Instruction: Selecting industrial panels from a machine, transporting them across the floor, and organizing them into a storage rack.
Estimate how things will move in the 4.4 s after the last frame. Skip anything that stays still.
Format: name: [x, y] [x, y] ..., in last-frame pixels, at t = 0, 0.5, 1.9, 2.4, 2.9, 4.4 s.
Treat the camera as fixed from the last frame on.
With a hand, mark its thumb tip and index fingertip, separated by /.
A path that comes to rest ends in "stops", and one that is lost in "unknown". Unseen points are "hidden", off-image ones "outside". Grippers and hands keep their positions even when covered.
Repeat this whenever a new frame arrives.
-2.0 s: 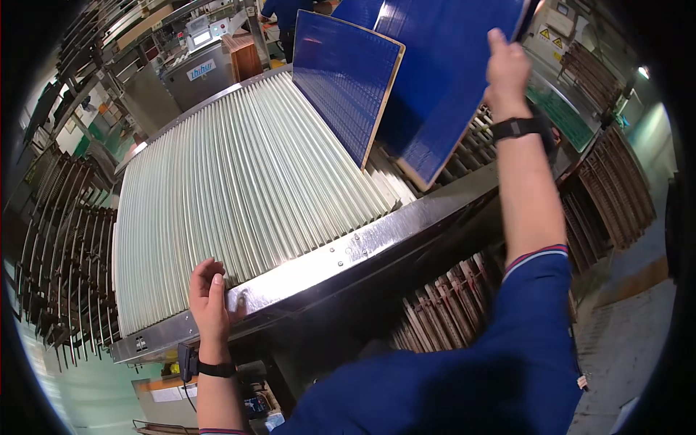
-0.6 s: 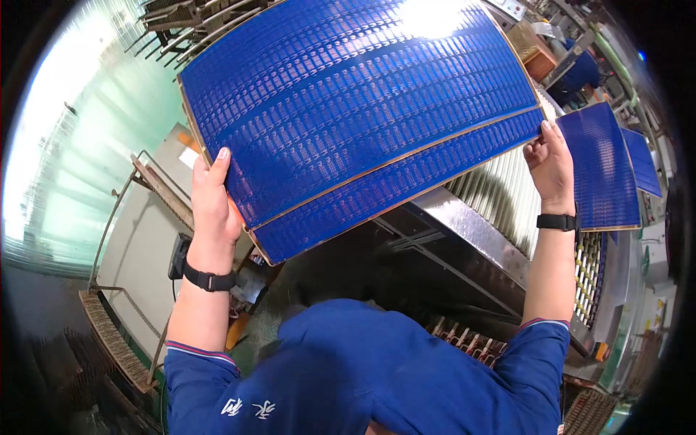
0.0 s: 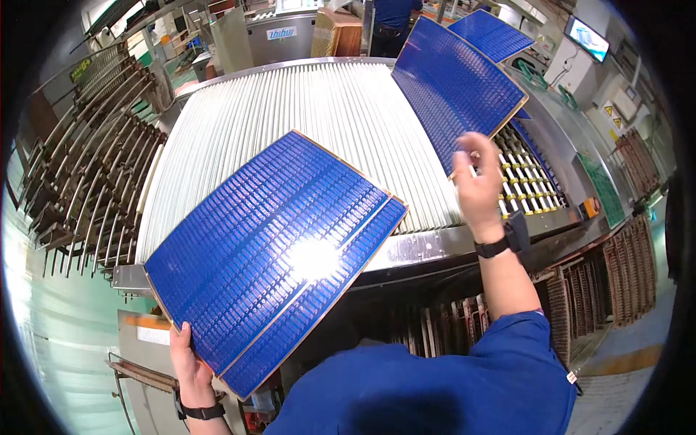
stack of blue circuit panels: [272, 261] [272, 259] [195, 212] [274, 233] [275, 225] [325, 280]
blue circuit panel: [457, 87] [456, 89] [329, 204] [352, 295] [361, 238] [346, 283]
blue circuit panel: [492, 35] [492, 35] [492, 35] [492, 35] [492, 35] [263, 205]
left hand: [184, 323]/[183, 309] [179, 325]/[193, 315] [143, 311]/[160, 285] [198, 308]/[219, 285] [216, 303]/[230, 284] [199, 329]/[221, 303]
right hand: [456, 157]/[466, 135] [481, 124]/[474, 126] [326, 276]/[301, 288] [365, 348]/[356, 339] [450, 177]/[434, 168] [336, 137]/[316, 131]

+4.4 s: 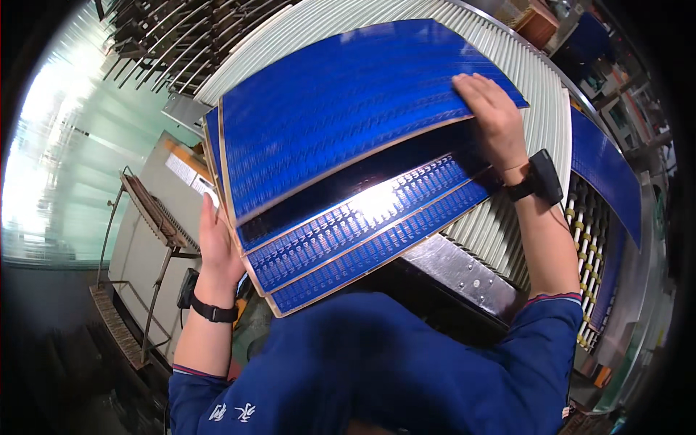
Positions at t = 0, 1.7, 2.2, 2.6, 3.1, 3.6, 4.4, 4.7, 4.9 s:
stack of blue circuit panels: [364, 228] [374, 208] [338, 194] [351, 167] [344, 166] [348, 71] [416, 52] [396, 70] [365, 71]
blue circuit panel: [381, 248] [395, 232] [364, 223] hidden hidden hidden hidden hidden hidden
blue circuit panel: [353, 114] [341, 122] [335, 165] hidden hidden hidden hidden hidden hidden
blue circuit panel: [607, 174] [542, 24] [336, 104] [341, 113] hidden hidden hidden hidden hidden
left hand: [210, 194]/[250, 182] [228, 191]/[248, 183] [177, 201]/[206, 184] [209, 181]/[238, 169] [236, 179]/[258, 176] [138, 156]/[159, 143] [131, 155]/[140, 129] [166, 163]/[159, 135] [173, 157]/[171, 133]
right hand: [478, 103]/[461, 80] [577, 102]/[579, 92] [413, 118]/[401, 101] [464, 118]/[469, 96] [475, 110]/[478, 91] [491, 69]/[486, 67] [558, 113]/[552, 95] [554, 127]/[550, 102] [542, 132]/[535, 114]

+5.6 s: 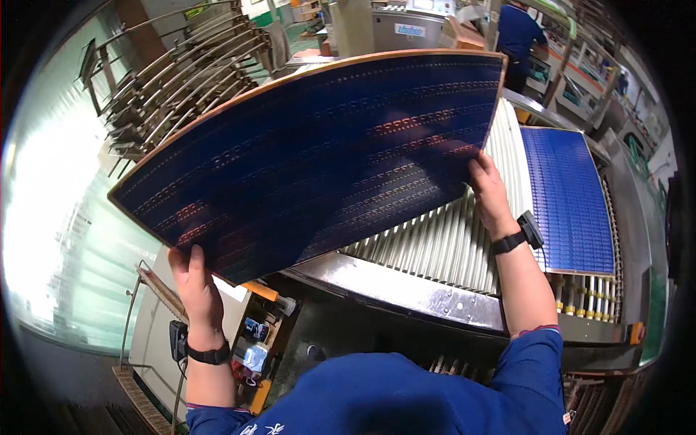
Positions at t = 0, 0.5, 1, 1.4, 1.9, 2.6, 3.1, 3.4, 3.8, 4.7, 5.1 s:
stack of blue circuit panels: [321, 163] [306, 171] [305, 161] [300, 166] [256, 203] [158, 284] [100, 325] [89, 341] [84, 327] [102, 316] [101, 316]
left hand: [194, 247]/[187, 230] [207, 242]/[197, 230] [211, 229]/[203, 226] [208, 238]/[201, 231] [167, 254]/[175, 244] [129, 347]/[130, 339] [97, 379]/[95, 372] [84, 398]/[79, 392] [77, 386]/[76, 383] [93, 370]/[97, 372] [94, 372]/[95, 369]
right hand: [471, 162]/[464, 149] [473, 164]/[470, 148] [467, 173]/[460, 158] [468, 174]/[460, 161] [487, 139]/[463, 111] [224, 192]/[229, 183] [128, 255]/[130, 239] [116, 230]/[115, 221] [112, 222]/[112, 218] [132, 230]/[130, 222] [138, 244]/[139, 239]

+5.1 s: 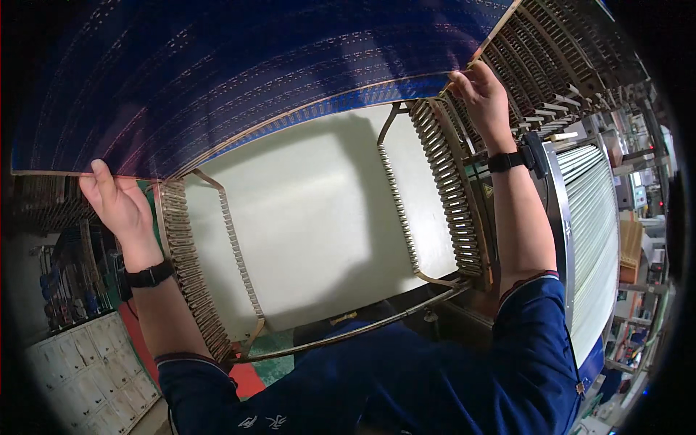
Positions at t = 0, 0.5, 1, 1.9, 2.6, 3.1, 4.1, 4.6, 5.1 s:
stack of blue circuit panels: [250, 65] [245, 72] [263, 87] [209, 75] [201, 63] [234, 47] [240, 57] [247, 48] [244, 56]
left hand: [93, 161]/[100, 154] [96, 156]/[101, 150] [88, 160]/[93, 145] [83, 167]/[87, 153] [84, 182]/[86, 163] [87, 162]/[90, 156] [91, 161]/[93, 160] [96, 157]/[97, 152] [92, 166]/[96, 170]
right hand: [452, 74]/[455, 70] [449, 80]/[456, 65] [453, 81]/[456, 63] [497, 14]/outside [380, 108]/[379, 104] [416, 213]/[425, 208] [388, 272]/[377, 255] [394, 186]/[403, 186] [448, 74]/[449, 56]

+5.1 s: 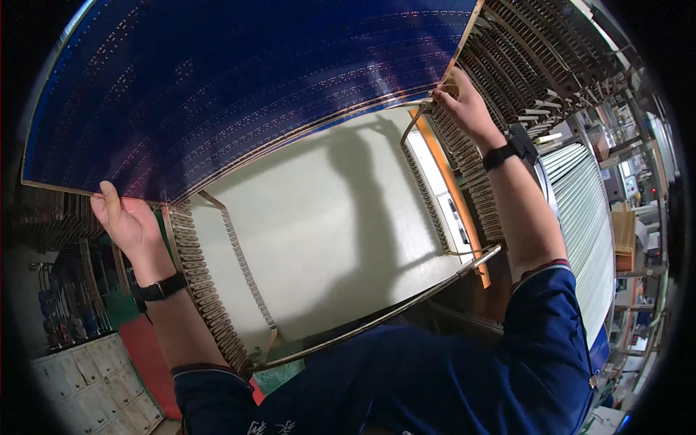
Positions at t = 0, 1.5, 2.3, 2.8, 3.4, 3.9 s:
stack of blue circuit panels: [250, 82] [252, 96] [257, 114] [267, 99] [245, 111] [241, 112]
slotted metal storage rack: [326, 228] [315, 233] [309, 235] [312, 242] stops
left hand: [103, 182]/[107, 186] [111, 173]/[113, 171] [113, 167]/[117, 170] [112, 160]/[114, 159] [65, 185]/[71, 169] [90, 187]/[96, 183]
right hand: [435, 90]/[435, 73] [410, 101]/[410, 97] [425, 94]/[428, 94] [429, 89]/[432, 88] [492, 64]/[492, 61] [476, 81]/[474, 78]

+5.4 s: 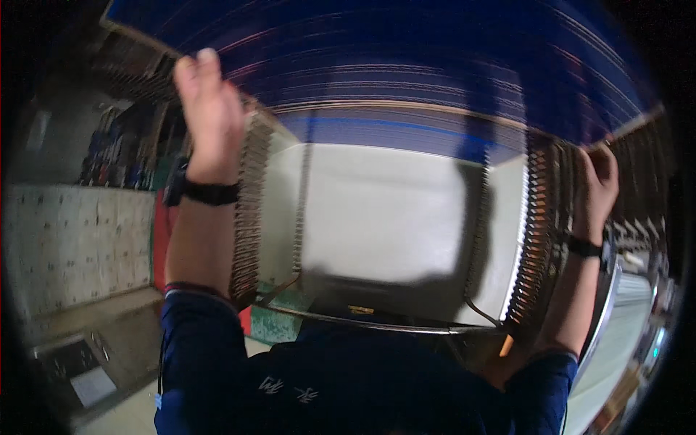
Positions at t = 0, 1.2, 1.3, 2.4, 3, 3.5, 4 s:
stack of blue circuit panels: [391, 65] [393, 75] [394, 82] [408, 95] [418, 72] [407, 109] [423, 95]
slotted metal storage rack: [391, 223] [391, 223] [391, 223] [391, 223] [391, 223] [391, 223] [417, 206]
left hand: [204, 54]/[205, 54] [209, 72]/[210, 79] [214, 73]/[214, 79] [202, 100]/[202, 91] [184, 33]/[170, 21] [215, 112]/[226, 108] [229, 139]/[190, 106]
right hand: [583, 153]/[588, 143] [578, 165]/[584, 154] [574, 166]/[580, 154] [552, 164]/[554, 160] [599, 116]/[591, 99] [569, 173]/[558, 167] [580, 209]/[568, 200]

